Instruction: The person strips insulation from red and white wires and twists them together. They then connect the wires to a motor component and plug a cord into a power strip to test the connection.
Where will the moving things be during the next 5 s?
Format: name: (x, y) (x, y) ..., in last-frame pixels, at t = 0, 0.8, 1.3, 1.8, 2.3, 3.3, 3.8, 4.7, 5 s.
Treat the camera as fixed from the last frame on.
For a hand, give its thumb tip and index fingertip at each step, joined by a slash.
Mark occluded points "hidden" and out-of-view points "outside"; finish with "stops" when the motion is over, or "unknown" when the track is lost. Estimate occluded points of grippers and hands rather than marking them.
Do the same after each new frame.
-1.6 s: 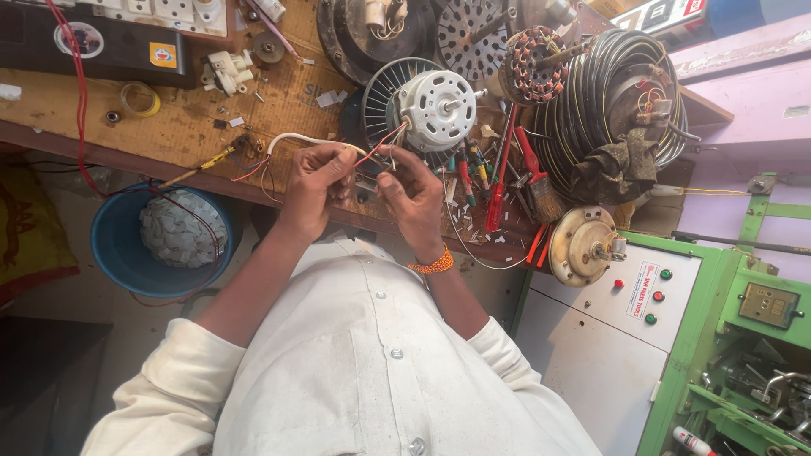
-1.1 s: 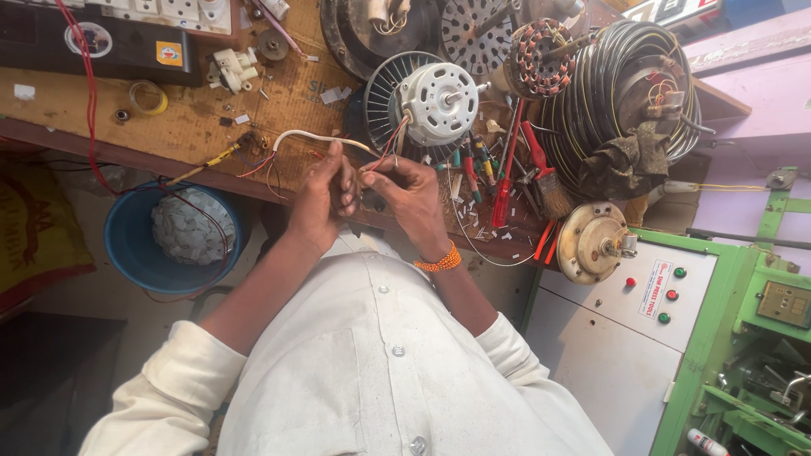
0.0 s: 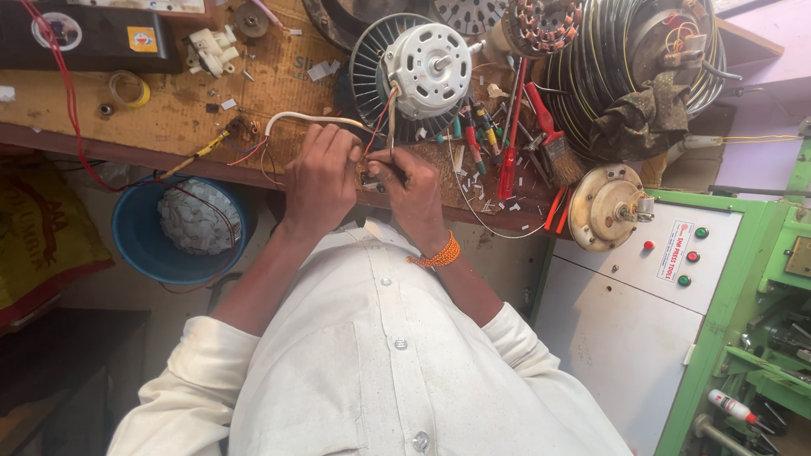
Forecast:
white fan motor with lead wires: (427, 70) (420, 69) (428, 63) (423, 71) (423, 67) (401, 65) (401, 62) (395, 70) (387, 74)
small metal wire stripper: (371, 181) (374, 188) (377, 189) (378, 200) (376, 189) (371, 174) hidden hidden hidden
left hand: (355, 149)/(351, 156) (364, 159)/(359, 151) (350, 160)/(346, 150) (359, 160)/(364, 151) (356, 159)/(366, 170) (362, 149)/(360, 125) (372, 155)/(370, 141) (339, 133)/(342, 163) (351, 142)/(355, 144)

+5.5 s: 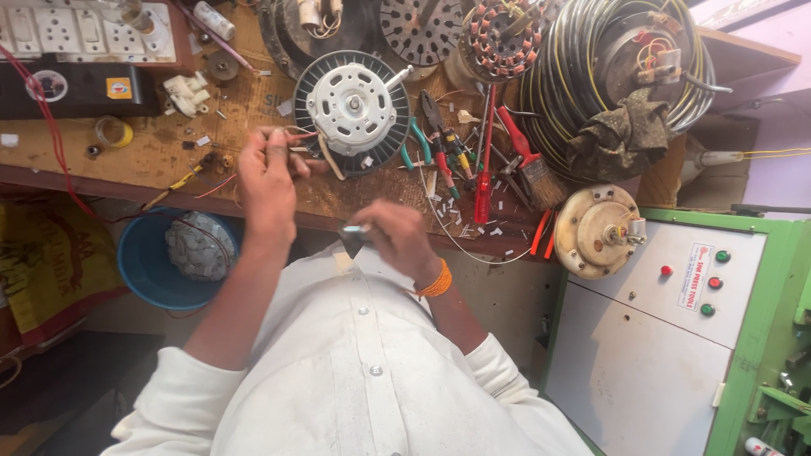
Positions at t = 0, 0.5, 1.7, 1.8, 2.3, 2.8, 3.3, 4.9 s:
white fan motor with lead wires: (352, 109) (259, 64) stops
red test lead cord with plug: (60, 155) (60, 155) (60, 155) (60, 155) outside outside (6, 204) outside
white sleeved cable: (299, 149) (179, 129) stops
left hand: (284, 135)/(298, 148) (288, 223)/(298, 233) (21, 237)/outside (55, 242)/(11, 226) (12, 274)/(16, 269) (1, 260)/outside (48, 241)/(46, 236) outside
right hand: (361, 218)/(358, 216) (463, 98)/(465, 79) (11, 257)/outside outside outside outside outside outside

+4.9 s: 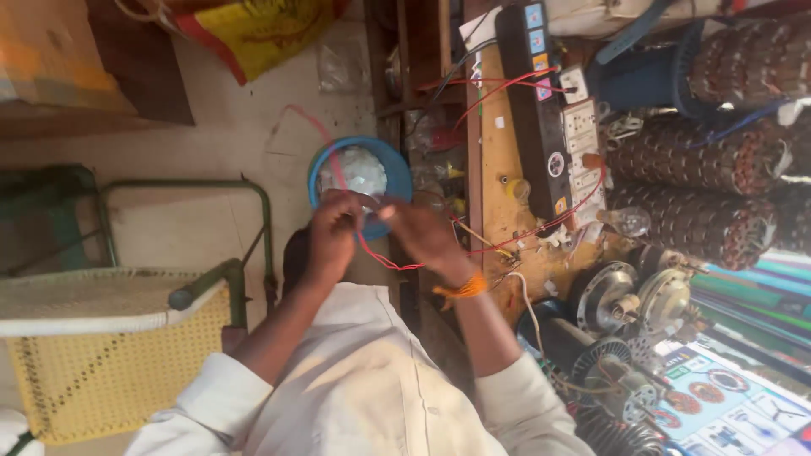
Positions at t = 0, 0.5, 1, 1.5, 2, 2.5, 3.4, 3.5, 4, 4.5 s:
red test lead cord with plug: (399, 266) (331, 241) (297, 413) (396, 419) outside outside (422, 430) (416, 442) (400, 446) outside
left hand: (358, 215)/(357, 220) (123, 28)/(150, 25) (375, 118)/(378, 123) (529, 453)/(540, 437) outside outside (541, 301)/(564, 282) (557, 246)/(593, 229) (552, 216)/(571, 214) outside
right hand: (403, 226)/(399, 216) (404, 320)/(408, 313) (470, 347)/(465, 304) outside/(636, 421) outside outside outside outside outside outside

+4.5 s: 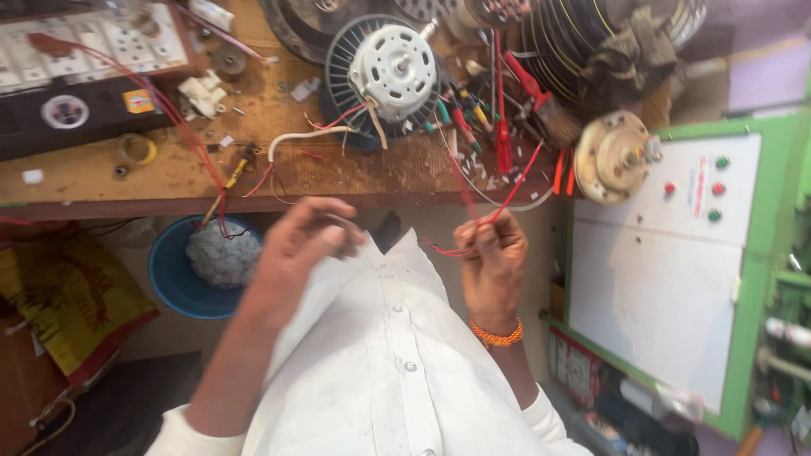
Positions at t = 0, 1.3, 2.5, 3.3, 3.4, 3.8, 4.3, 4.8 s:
red test lead cord with plug: (450, 252) (367, 249) (351, 261) (348, 263) (348, 263) (348, 261) (348, 262) (340, 260)
white sleeved cable: (304, 134) (304, 134) (312, 141) (311, 147) (312, 146) (313, 147) (311, 151) (319, 154)
left hand: (338, 232)/(344, 209) (285, 152)/(288, 148) (289, 161)/(290, 153) (288, 162)/(287, 152) (289, 162)/(286, 152) (288, 160)/(285, 150) (289, 160)/(287, 152) (256, 154)/(256, 144)
right hand: (482, 228)/(480, 226) (419, 199)/(416, 196) (407, 192)/(404, 194) stops

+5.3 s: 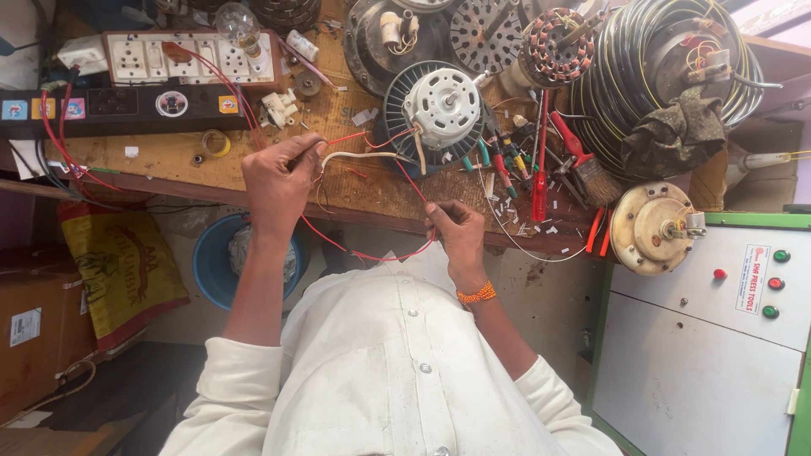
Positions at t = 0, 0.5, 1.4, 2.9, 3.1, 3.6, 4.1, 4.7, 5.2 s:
left hand: (321, 144)/(319, 138) (330, 153)/(325, 144) (317, 149)/(312, 139) (323, 161)/(318, 150) (322, 162)/(318, 151) (324, 150)/(319, 142) stops

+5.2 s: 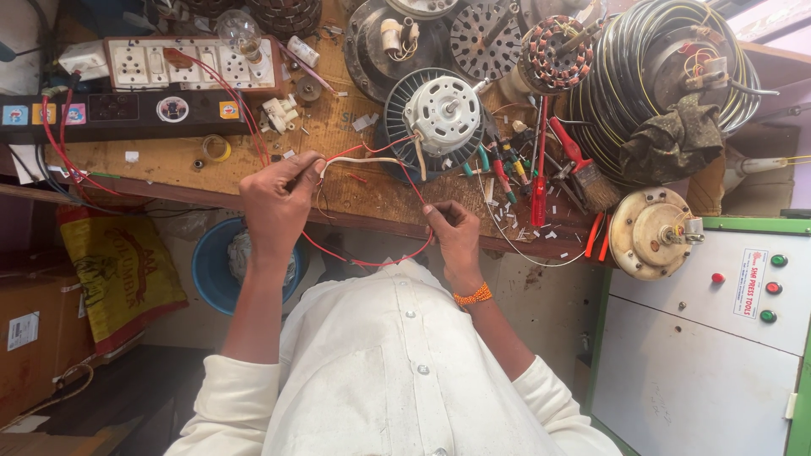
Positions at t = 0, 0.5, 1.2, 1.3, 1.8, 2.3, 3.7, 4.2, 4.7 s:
left hand: (320, 161)/(315, 153) (320, 158)/(315, 148) (322, 154)/(316, 145) (322, 154)/(316, 145) (324, 155)/(317, 145) (324, 155)/(317, 146) (317, 162)/(311, 153) (316, 169)/(312, 159) (311, 174)/(307, 161)
right hand: (426, 209)/(425, 212) (426, 209)/(424, 212) (424, 210)/(423, 213) (423, 210)/(423, 213) (421, 212)/(419, 215) (419, 212)/(417, 215) (417, 211)/(416, 213) (415, 209)/(415, 212) (405, 208)/(405, 211)

